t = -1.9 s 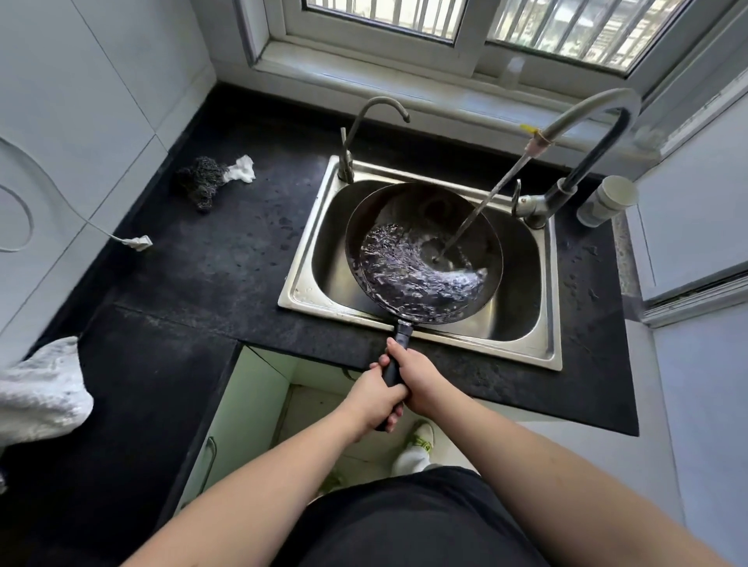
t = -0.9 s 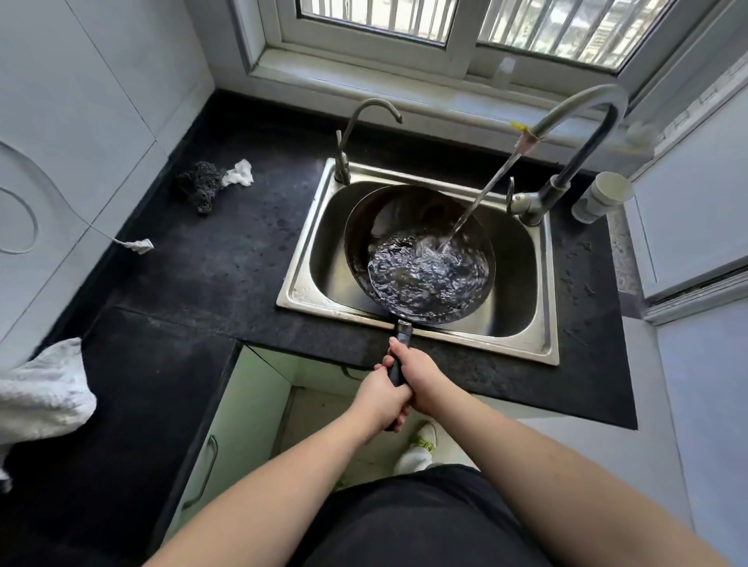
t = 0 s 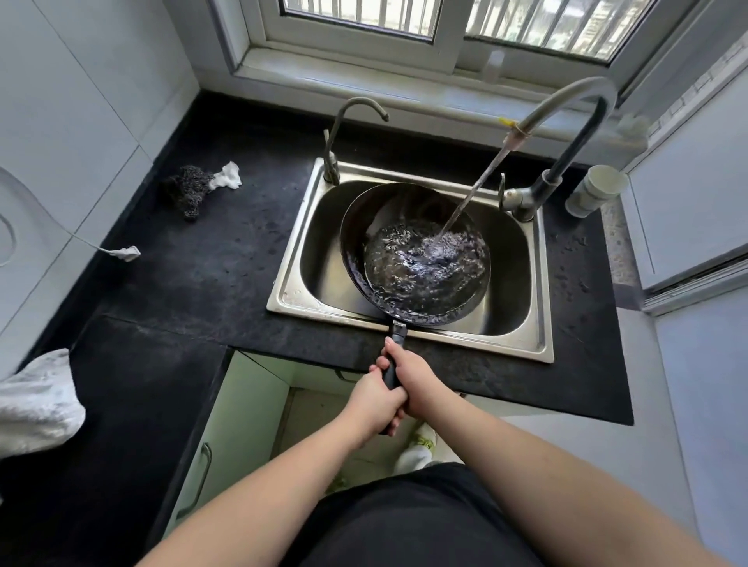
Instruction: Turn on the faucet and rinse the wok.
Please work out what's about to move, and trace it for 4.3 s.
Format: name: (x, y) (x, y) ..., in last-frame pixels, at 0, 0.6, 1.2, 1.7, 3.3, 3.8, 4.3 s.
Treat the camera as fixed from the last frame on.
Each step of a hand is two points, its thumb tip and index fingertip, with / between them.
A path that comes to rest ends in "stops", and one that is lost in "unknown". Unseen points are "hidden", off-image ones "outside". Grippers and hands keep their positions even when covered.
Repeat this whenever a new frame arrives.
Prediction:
black wok: (415, 255) (420, 254) (418, 252) (418, 253) (424, 240) (439, 238) (455, 236)
left hand: (399, 390)/(397, 385) (413, 386)/(415, 384) (419, 380)/(418, 377) (419, 381)/(417, 370) (392, 337)/(388, 314) unknown
right hand: (385, 342)/(384, 356) (392, 334)/(398, 349) (394, 338)/(404, 350) (393, 334)/(407, 349) (373, 295)/(389, 319) unknown

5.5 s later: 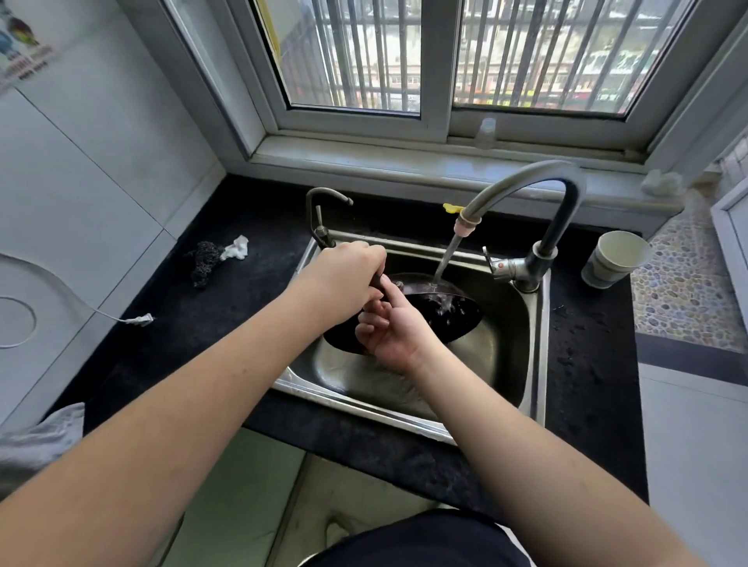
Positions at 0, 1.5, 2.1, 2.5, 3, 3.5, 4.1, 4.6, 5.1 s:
black wok: (428, 306) (480, 314) (490, 311) (464, 304) (427, 316) (403, 341) (381, 336) (373, 342) (362, 359)
left hand: (383, 285)/(377, 267) (446, 285)/(446, 264) (456, 296)/(457, 273) (463, 337)/(465, 316) (454, 380)/(467, 362) (394, 404)/(403, 383) (327, 384)/(350, 389) (372, 352)/(384, 378) (404, 387)/(406, 406)
right hand: (377, 277)/(373, 297) (439, 275)/(429, 284) (446, 280)/(436, 283) (450, 319)/(441, 322) (437, 340)/(433, 347) (392, 365)/(371, 361) (364, 349)/(359, 360) (372, 352)/(355, 371) (377, 409)/(372, 411)

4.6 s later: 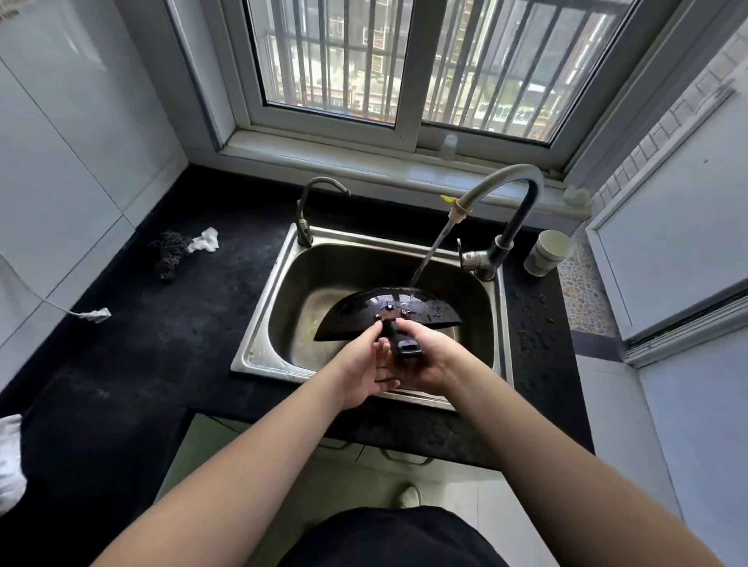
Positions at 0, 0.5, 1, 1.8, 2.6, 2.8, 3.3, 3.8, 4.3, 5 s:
black wok: (388, 312) (381, 326) (365, 319) (370, 329) (409, 350) (416, 353) (423, 356) (427, 351) (414, 316) (400, 309)
left hand: (384, 323)/(398, 345) (416, 351)/(421, 366) (402, 358)/(409, 377) (418, 383)/(415, 405) (450, 411)/(448, 416) (456, 423)/(450, 430) (451, 432)/(460, 438) (463, 419)/(460, 431) (449, 392)/(447, 402) (431, 393)/(430, 398)
right hand: (388, 321)/(376, 337) (401, 368)/(401, 367) (391, 386)/(393, 387) (403, 415)/(395, 412) (435, 448)/(437, 455) (441, 457)/(445, 468) (444, 471)/(445, 474) (440, 468)/(444, 480) (427, 440)/(434, 452) (410, 439)/(415, 448)

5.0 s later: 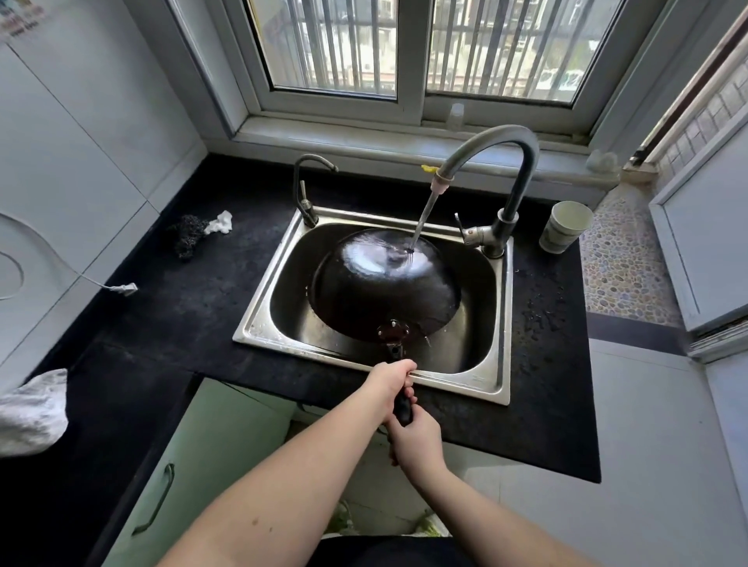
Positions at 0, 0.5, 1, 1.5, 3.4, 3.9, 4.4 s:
black wok: (383, 285) (385, 282) (382, 278) (377, 275) hidden (397, 279) (371, 283)

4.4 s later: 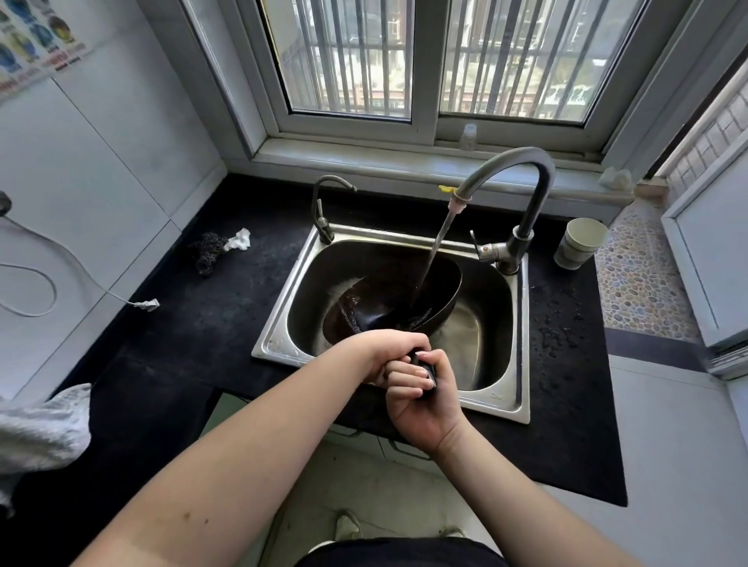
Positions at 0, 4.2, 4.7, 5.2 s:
black wok: (394, 302) (386, 320) (399, 322) (393, 319)

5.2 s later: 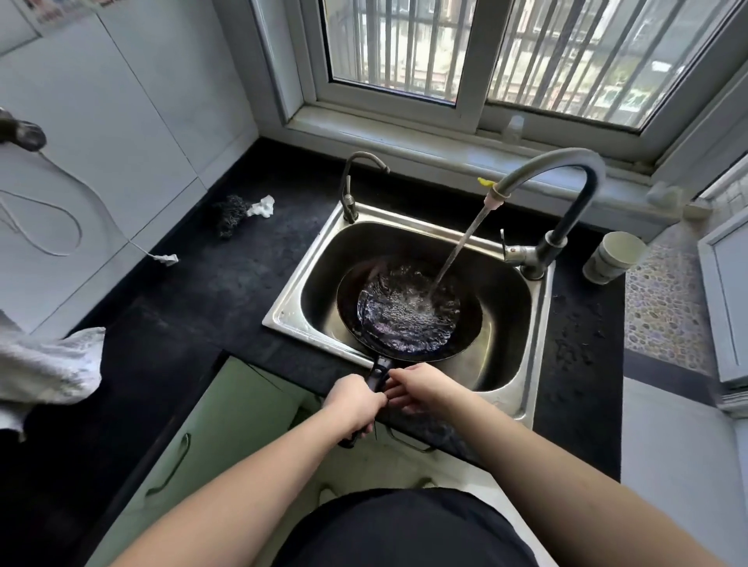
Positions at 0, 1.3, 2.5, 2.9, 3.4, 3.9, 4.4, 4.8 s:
left hand: (379, 398)/(374, 407) (372, 408)/(363, 416) (375, 410)/(365, 417) (375, 408)/(364, 415) (375, 402)/(360, 410) (360, 404)/(361, 406) (362, 420)/(367, 427) (372, 411)/(353, 409)
right hand: (390, 372)/(384, 386) (504, 246)/(507, 219) (421, 390)/(416, 399) (396, 399)/(390, 406) (368, 387)/(365, 391) (357, 371)/(349, 384) (361, 367)/(348, 385) (364, 364)/(363, 377)

